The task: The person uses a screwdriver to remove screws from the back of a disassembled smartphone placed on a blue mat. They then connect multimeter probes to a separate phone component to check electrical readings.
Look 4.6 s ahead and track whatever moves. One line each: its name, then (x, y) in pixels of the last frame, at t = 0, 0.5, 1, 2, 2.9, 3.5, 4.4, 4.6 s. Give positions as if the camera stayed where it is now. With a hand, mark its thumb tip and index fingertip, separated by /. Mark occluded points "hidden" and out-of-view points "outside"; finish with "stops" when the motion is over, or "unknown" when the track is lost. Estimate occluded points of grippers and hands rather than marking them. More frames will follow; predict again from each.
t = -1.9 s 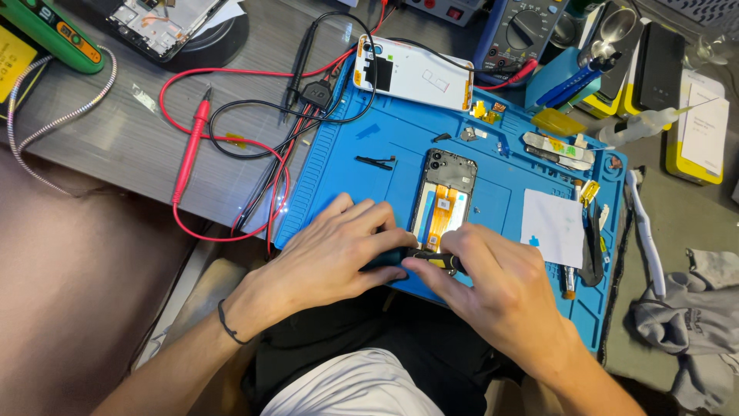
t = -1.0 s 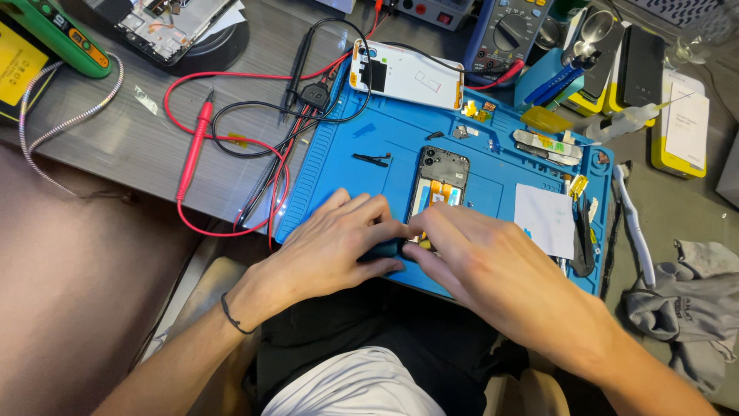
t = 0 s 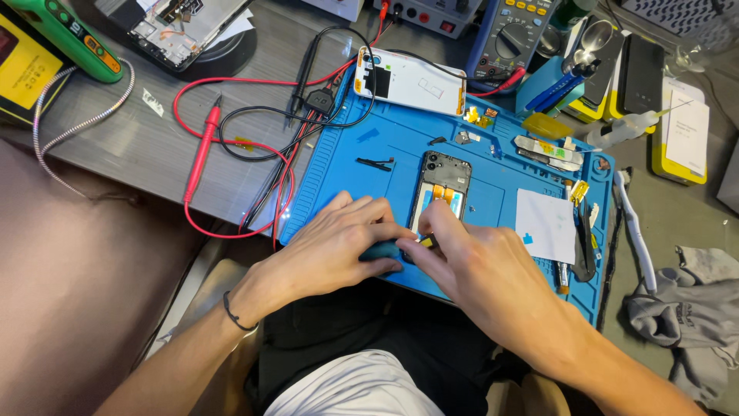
black and yellow precision screwdriver: (428, 242) (429, 242) (435, 240) (454, 232) (443, 233) (431, 233) (433, 224) (432, 226)
left hand: (398, 268)/(412, 242) (398, 265)/(412, 242) (397, 265)/(406, 242) (402, 261)/(409, 229) stops
right hand: (406, 253)/(431, 239) (404, 250)/(425, 233) (408, 248)/(427, 229) (437, 244)/(457, 207) (421, 241)/(434, 219) (420, 245)/(409, 229) (408, 234)/(432, 221) (408, 236)/(432, 220)

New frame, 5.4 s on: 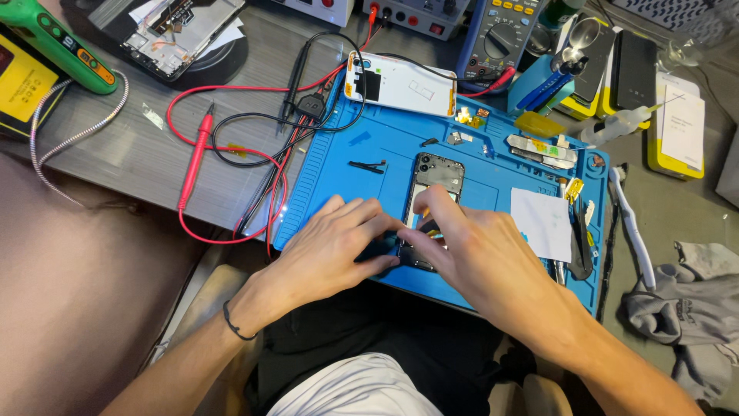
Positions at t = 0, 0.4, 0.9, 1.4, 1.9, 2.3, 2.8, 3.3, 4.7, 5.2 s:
black and yellow precision screwdriver: (426, 228) (423, 229) (426, 231) (424, 236) (479, 246) (480, 254) (480, 250) (470, 252) (464, 254) (460, 257)
left hand: (397, 263)/(400, 233) (396, 263)/(407, 231) (396, 263)/(402, 232) (397, 263)/(406, 229) (399, 262)/(407, 232) (399, 262)/(407, 234) (399, 262)/(407, 234) (399, 264)/(407, 231) (395, 261)/(422, 255) (393, 260)/(422, 254)
right hand: (404, 242)/(424, 217) (409, 248)/(416, 221) (412, 244)/(421, 210) (411, 251)/(410, 212) (456, 259)/(498, 219) (458, 259)/(498, 220) (459, 255)/(497, 216) (446, 262)/(465, 243) (449, 259)/(456, 236) (443, 264)/(441, 237)

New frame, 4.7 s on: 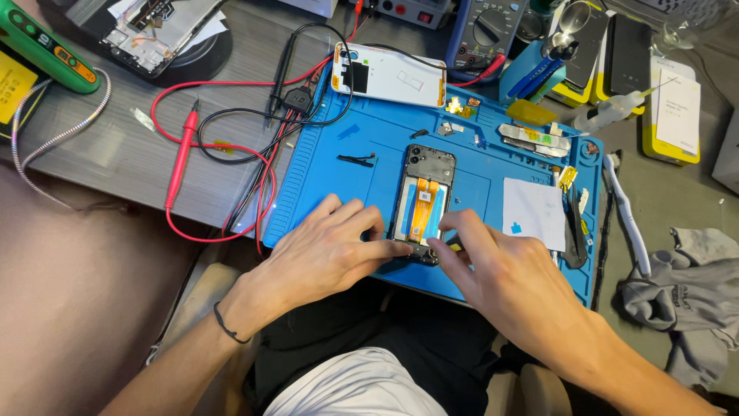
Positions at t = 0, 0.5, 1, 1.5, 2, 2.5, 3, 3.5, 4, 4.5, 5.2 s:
black and yellow precision screwdriver: (454, 245) (449, 249) (444, 246) (441, 239) (446, 246) (470, 247) (448, 244) (428, 245) (429, 246) (427, 241) (423, 244)
right hand: (439, 251)/(445, 227) (432, 256)/(431, 229) (430, 267)/(422, 217) (432, 260)/(439, 223) (430, 256)/(444, 229) (445, 257)/(483, 216) (430, 253)/(451, 217) (421, 261)/(426, 223) (416, 257)/(427, 227) (423, 262)/(420, 216) (414, 255)/(417, 221)

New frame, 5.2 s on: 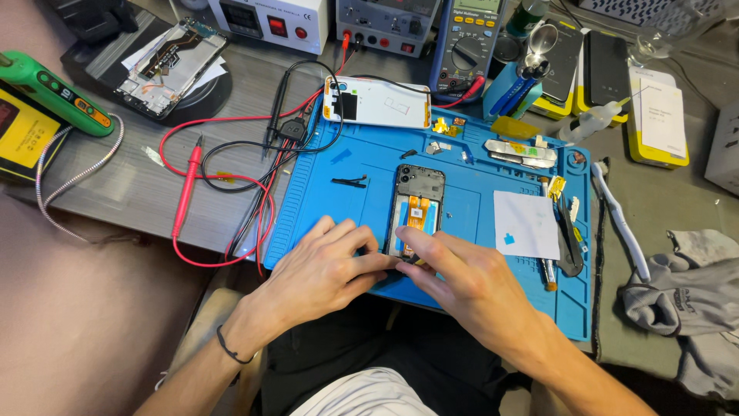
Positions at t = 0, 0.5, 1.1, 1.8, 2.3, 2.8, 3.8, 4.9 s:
black and yellow precision screwdriver: (412, 259) (484, 239) (501, 234) stops
left hand: (384, 275)/(391, 263) (383, 277)/(395, 242) (387, 273)/(391, 242) (385, 275)/(392, 232) (365, 286)/(305, 120) (397, 220)/(385, 222) (406, 238)/(385, 222) (326, 87)/(363, 91)
right hand: (404, 270)/(402, 237) (479, 263)/(492, 209) (438, 286)/(456, 284) (434, 277)/(446, 271) (579, 308)/(607, 217) (478, 274)/(482, 292) (471, 293)/(482, 299) (468, 269)/(477, 287)

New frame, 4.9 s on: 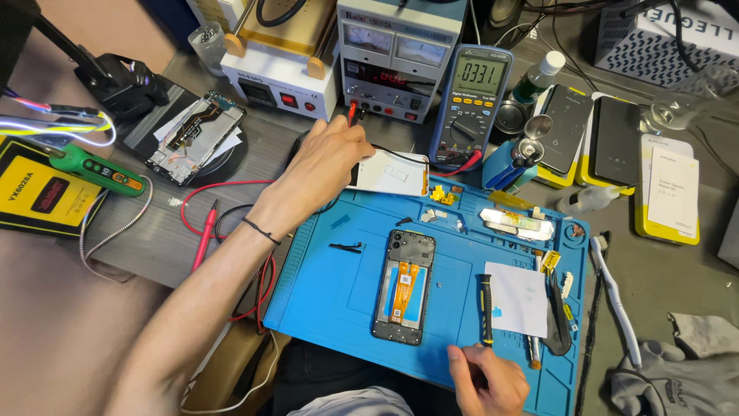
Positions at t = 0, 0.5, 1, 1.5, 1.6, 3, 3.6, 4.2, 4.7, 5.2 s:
left hand: (330, 159)/(364, 163) (348, 168)/(360, 171) (328, 163)/(351, 176) (330, 165)/(351, 182) (351, 165)/(353, 178) (322, 174)/(348, 187) (357, 170)/(356, 180) (407, 224)/(419, 224) (445, 280)/(454, 275) (366, 285)/(368, 283)
right hand: (450, 348)/(457, 365) (451, 349)/(460, 369) (450, 350)/(457, 365) (449, 351)/(457, 367) (449, 350)/(457, 365) (448, 351)/(456, 367) (447, 352)/(457, 369) (449, 352)/(457, 369) (453, 352)/(460, 368) (438, 292)/(440, 287)

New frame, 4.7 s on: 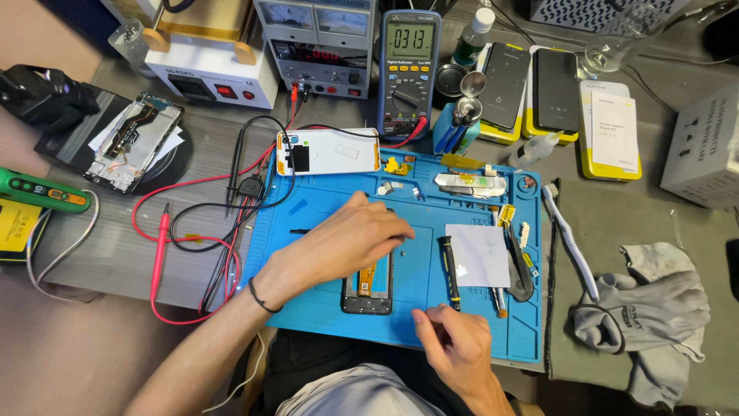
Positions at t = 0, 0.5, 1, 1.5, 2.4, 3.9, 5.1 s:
black and yellow precision screwdriver: (450, 274) (450, 274) (450, 274) (450, 274) (449, 280) (471, 280) (472, 287)
thin black forked strip: (303, 231) (303, 231) (303, 231) (303, 231) (304, 235) (347, 181) (347, 181)
left hand: (401, 247)/(410, 241) (323, 263)/(326, 261) (318, 257)/(325, 257) (321, 257)/(327, 257) (313, 244)/(310, 227) (357, 262)/(318, 157) (217, 286)/(267, 192)
right hand: (417, 314)/(427, 329) (398, 261)/(400, 256) (312, 156)/(313, 157) (330, 151)/(327, 149) (434, 275)/(439, 275) (465, 296)/(480, 281) (644, 364)/(601, 273)

